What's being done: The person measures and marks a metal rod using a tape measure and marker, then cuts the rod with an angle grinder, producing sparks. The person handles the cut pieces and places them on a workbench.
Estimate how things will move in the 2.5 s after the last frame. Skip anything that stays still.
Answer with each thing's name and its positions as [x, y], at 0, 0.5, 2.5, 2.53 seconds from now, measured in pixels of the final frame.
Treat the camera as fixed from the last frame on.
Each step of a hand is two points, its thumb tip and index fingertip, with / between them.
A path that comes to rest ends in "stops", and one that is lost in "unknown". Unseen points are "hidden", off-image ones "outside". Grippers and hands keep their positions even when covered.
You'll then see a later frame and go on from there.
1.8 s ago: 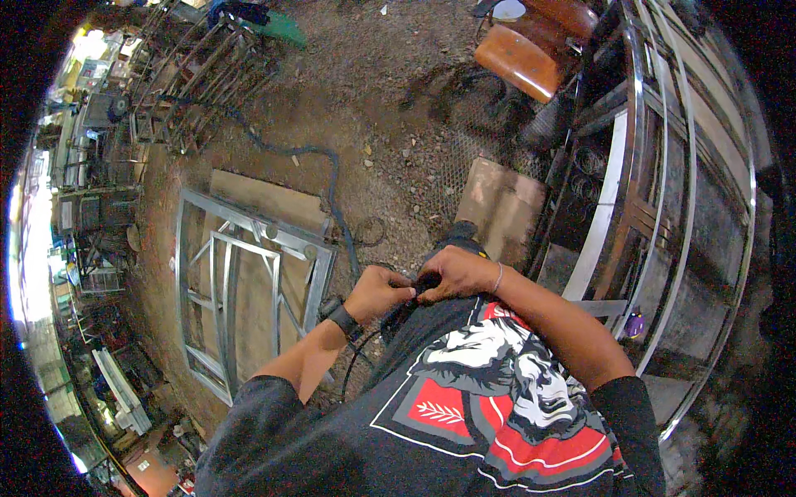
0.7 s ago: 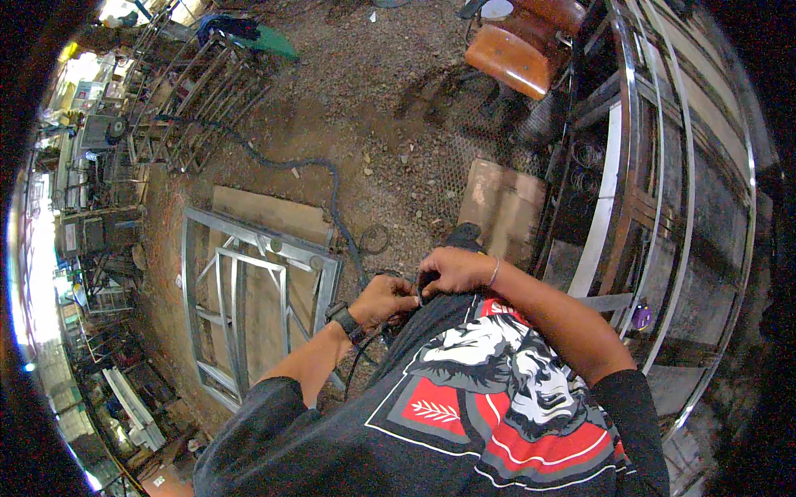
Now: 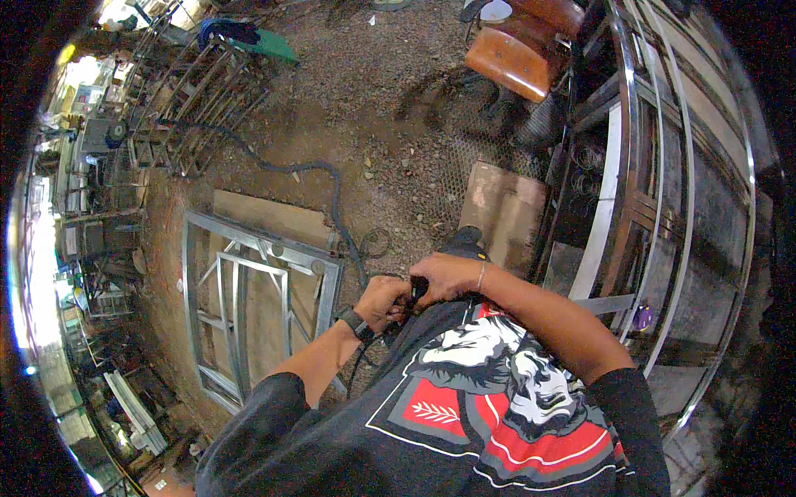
left hand: [410, 290]/[406, 297] [391, 294]/[392, 294] [566, 301]/[597, 286] [565, 299]/[596, 285]
right hand: [420, 312]/[418, 289] [411, 301]/[410, 282] [518, 393]/[519, 394] [511, 390]/[509, 389]

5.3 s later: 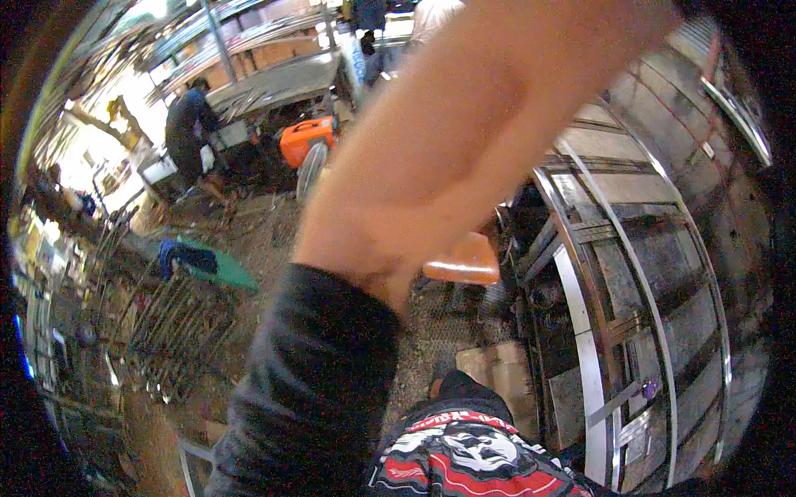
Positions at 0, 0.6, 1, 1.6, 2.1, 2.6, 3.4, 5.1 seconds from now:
long flat metal strip: hidden [644, 238] [544, 236] [518, 245] [572, 260] [540, 266] [557, 192] [433, 130]
left hand: [673, 175]/[672, 157] [594, 198]/[589, 193] [485, 205]/[482, 213] [424, 217]/[426, 221] [438, 223]/[442, 210] [455, 228]/[459, 206] [444, 178]/[450, 177] [361, 112]/[365, 105]
right hand: [727, 375]/[734, 366] [751, 312]/[754, 306] [711, 235]/[710, 243] [641, 237]/[649, 242] [659, 258]/[667, 264] [701, 289]/[707, 292] unknown

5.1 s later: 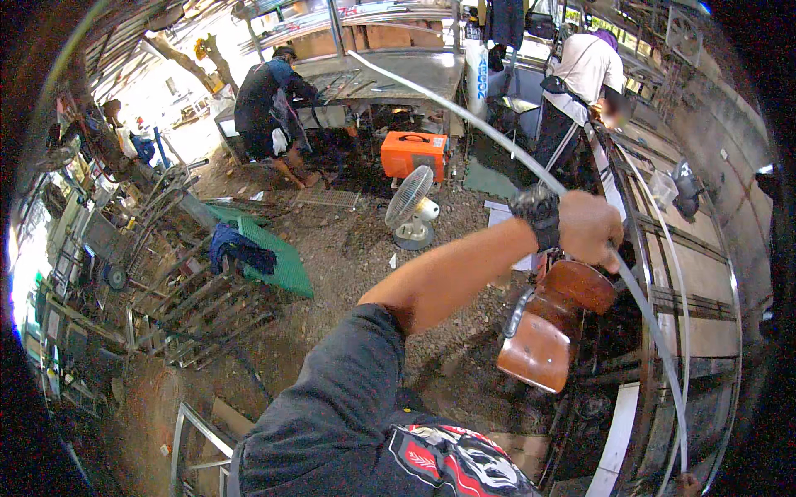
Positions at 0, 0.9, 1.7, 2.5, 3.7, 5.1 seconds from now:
long flat metal strip: [597, 236] [508, 142] [426, 142] [421, 127] [429, 124] [431, 117]
left hand: [613, 273]/[608, 249] [446, 100]/[453, 98] [396, 102]/[401, 102] [398, 94]/[402, 94] [329, 137]/[330, 138] [343, 135]/[338, 136]
right hand: [683, 480]/[682, 480] [569, 302]/[565, 318] [439, 180]/[439, 188] [446, 158]/[452, 164] [450, 128]/[458, 133] [426, 118]/[431, 117]

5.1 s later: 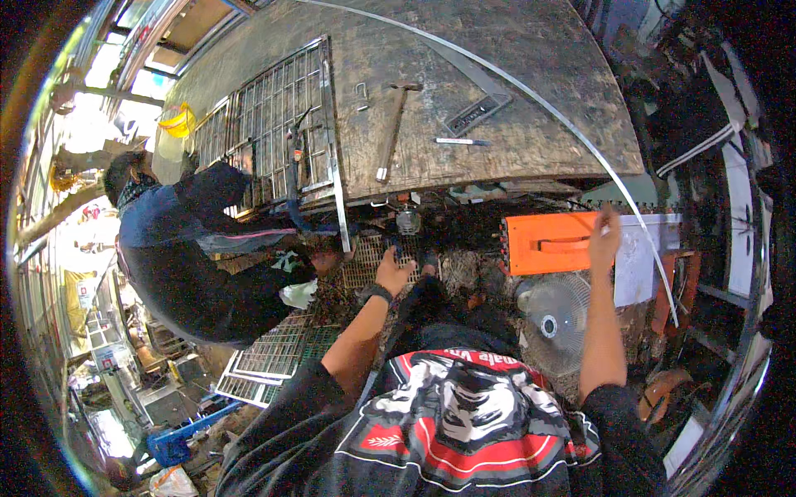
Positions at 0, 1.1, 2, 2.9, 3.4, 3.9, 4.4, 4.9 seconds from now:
long flat metal strip: [504, 76] [504, 76] [504, 76] [504, 76] [504, 76] [512, 127] [506, 146] [501, 147]
orange and black angle grinder: [408, 224] [446, 247] [563, 307] [566, 296] [578, 279] [567, 300] [546, 269] [548, 256]
left hand: [415, 261]/[394, 244] [449, 253]/[422, 242] [517, 357]/[518, 330] [500, 302]/[519, 277] [521, 242]/[519, 234] [555, 142]/[551, 134] [559, 162]/[550, 158] [563, 168]/[551, 162]
right hand: [598, 214]/[605, 207] [437, 283]/[463, 257] [592, 329]/[579, 306] [590, 290]/[578, 285] [592, 274]/[586, 273] [567, 288]/[575, 290] [545, 256]/[552, 259] [549, 243]/[553, 246]

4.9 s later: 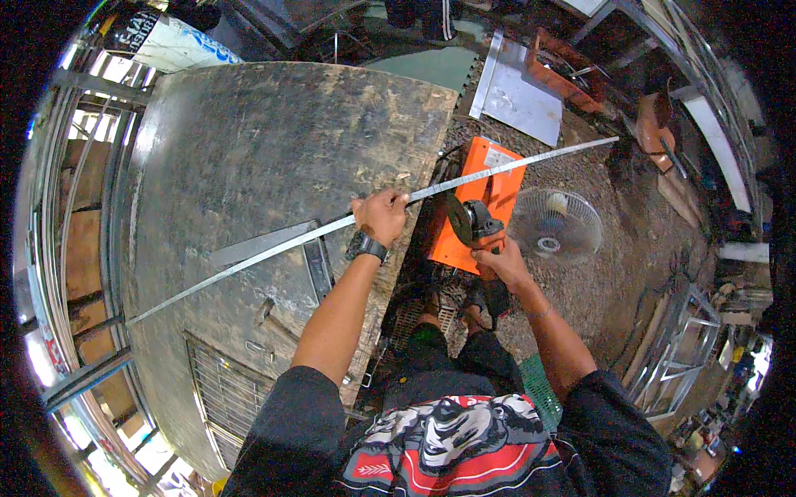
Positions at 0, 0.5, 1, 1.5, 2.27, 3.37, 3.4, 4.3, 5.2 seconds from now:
orange and black angle grinder: [486, 248] [478, 238] [476, 238] [476, 239] [482, 246] [478, 238] stops
right hand: [476, 253]/[481, 247] [467, 244]/[476, 235] [467, 245]/[473, 236] [464, 243]/[472, 234] [471, 253]/[478, 247] [463, 245]/[473, 237] stops

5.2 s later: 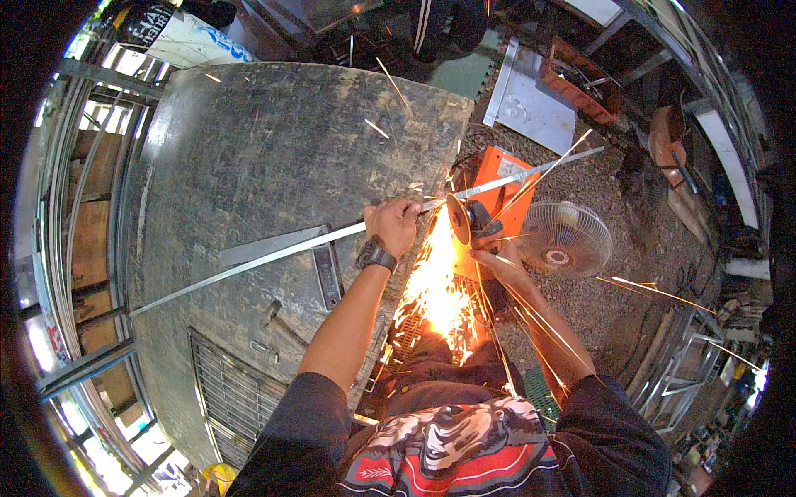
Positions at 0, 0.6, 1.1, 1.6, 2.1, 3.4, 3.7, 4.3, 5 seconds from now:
long flat metal strip: [354, 229] [353, 228] [345, 229] [299, 241] [245, 239] stops
orange and black angle grinder: [488, 245] [487, 244] [485, 240] [491, 253] [525, 278] [396, 344] [394, 335] [398, 332] [395, 320]
left hand: [419, 208]/[412, 211] [419, 206]/[416, 209] [418, 205]/[412, 208] [407, 203]/[402, 203] [441, 278]/[421, 260] [445, 364]/[431, 352] [438, 353]/[429, 343] [443, 342]/[435, 326] [449, 332]/[421, 321]
right hand: [472, 251]/[479, 244] [472, 250]/[481, 242] [470, 248]/[479, 238] [479, 254]/[484, 245] [521, 271]/[519, 263] [384, 352]/[390, 338] [382, 344]/[389, 330] [379, 338]/[383, 324] [379, 328]/[379, 313]

